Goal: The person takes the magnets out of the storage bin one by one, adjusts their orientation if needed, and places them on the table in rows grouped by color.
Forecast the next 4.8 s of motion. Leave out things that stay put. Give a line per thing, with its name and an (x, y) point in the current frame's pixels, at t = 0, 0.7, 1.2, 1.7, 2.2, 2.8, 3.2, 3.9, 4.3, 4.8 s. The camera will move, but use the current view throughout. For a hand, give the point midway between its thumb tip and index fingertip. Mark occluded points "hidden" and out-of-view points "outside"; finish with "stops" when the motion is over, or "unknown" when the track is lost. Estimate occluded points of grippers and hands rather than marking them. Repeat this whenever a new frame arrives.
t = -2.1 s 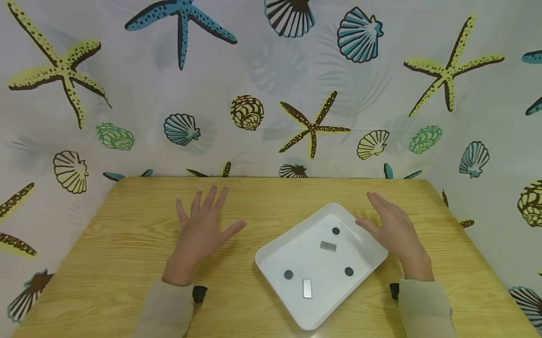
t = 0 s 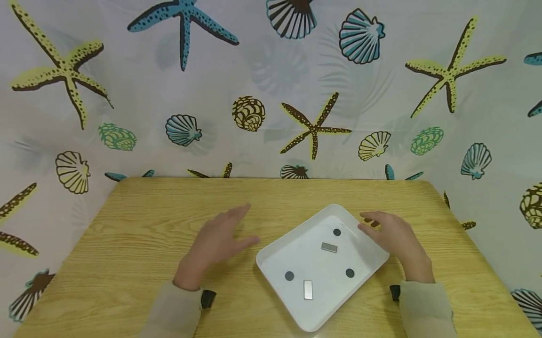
left hand: (242, 216) (248, 222) (250, 226) (252, 231) (254, 233) stops

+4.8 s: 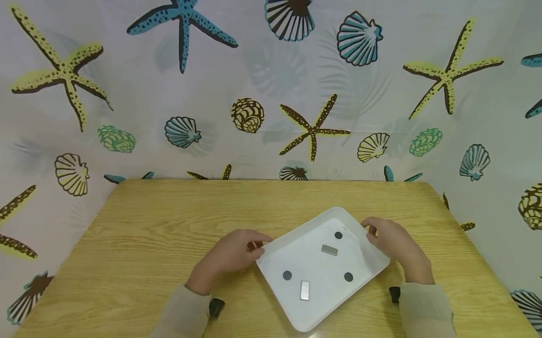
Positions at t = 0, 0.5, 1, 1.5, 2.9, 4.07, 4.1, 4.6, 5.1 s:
white plastic tray: (322, 268) (321, 267) (322, 264) (323, 263) (327, 256) (329, 250) (329, 250) (331, 248) (335, 246)
left hand: (255, 237) (254, 235) (255, 232) (256, 229) (262, 218) (267, 210) (268, 210) (270, 208) (275, 206)
right hand: (341, 226) (341, 227) (343, 227) (344, 228) (351, 231) (354, 232) (354, 232) (356, 233) (360, 234)

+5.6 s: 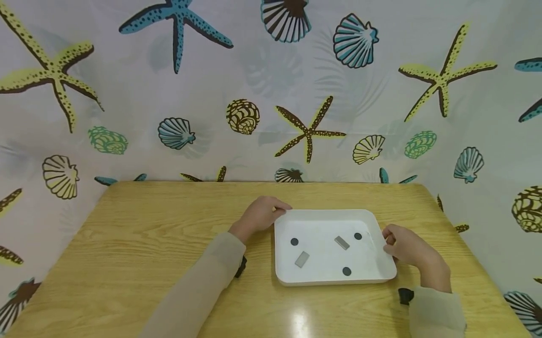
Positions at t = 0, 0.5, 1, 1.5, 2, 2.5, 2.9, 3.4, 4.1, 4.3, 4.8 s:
left hand: (272, 206) (272, 206) (272, 205) (275, 207) (279, 214) (283, 220) (286, 227) (288, 236) (289, 242) stops

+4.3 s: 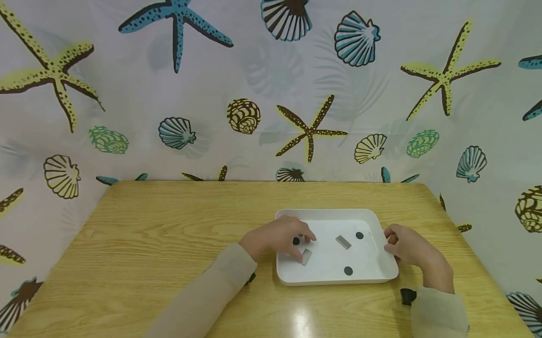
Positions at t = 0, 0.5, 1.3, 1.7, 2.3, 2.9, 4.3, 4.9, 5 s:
silver rectangular magnet: (305, 257) (306, 253) (307, 252) (306, 252) (306, 254) (306, 252) (297, 231) (286, 227) (285, 226)
left hand: (291, 243) (293, 242) (292, 245) (291, 246) (288, 247) (288, 245) (279, 227) (270, 224) (268, 223)

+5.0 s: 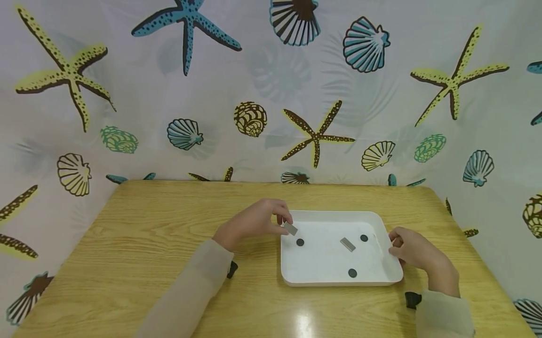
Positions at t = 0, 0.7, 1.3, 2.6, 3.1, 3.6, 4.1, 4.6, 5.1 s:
silver rectangular magnet: (290, 228) (279, 228) (270, 229) (262, 232) stops
left hand: (273, 225) (264, 225) (257, 225) (248, 227) (247, 228) (251, 223) (259, 217) (270, 214) (283, 216)

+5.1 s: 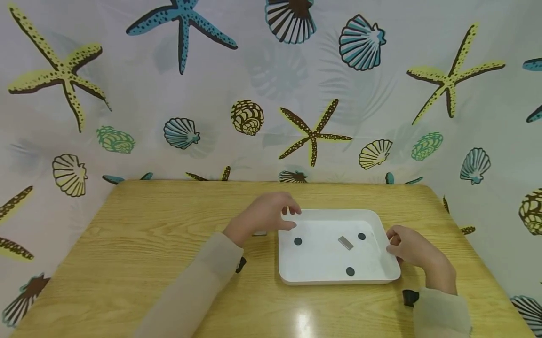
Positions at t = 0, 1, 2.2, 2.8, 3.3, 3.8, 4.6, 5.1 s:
left hand: (280, 215) (295, 221) (308, 229) (314, 235) (319, 240) stops

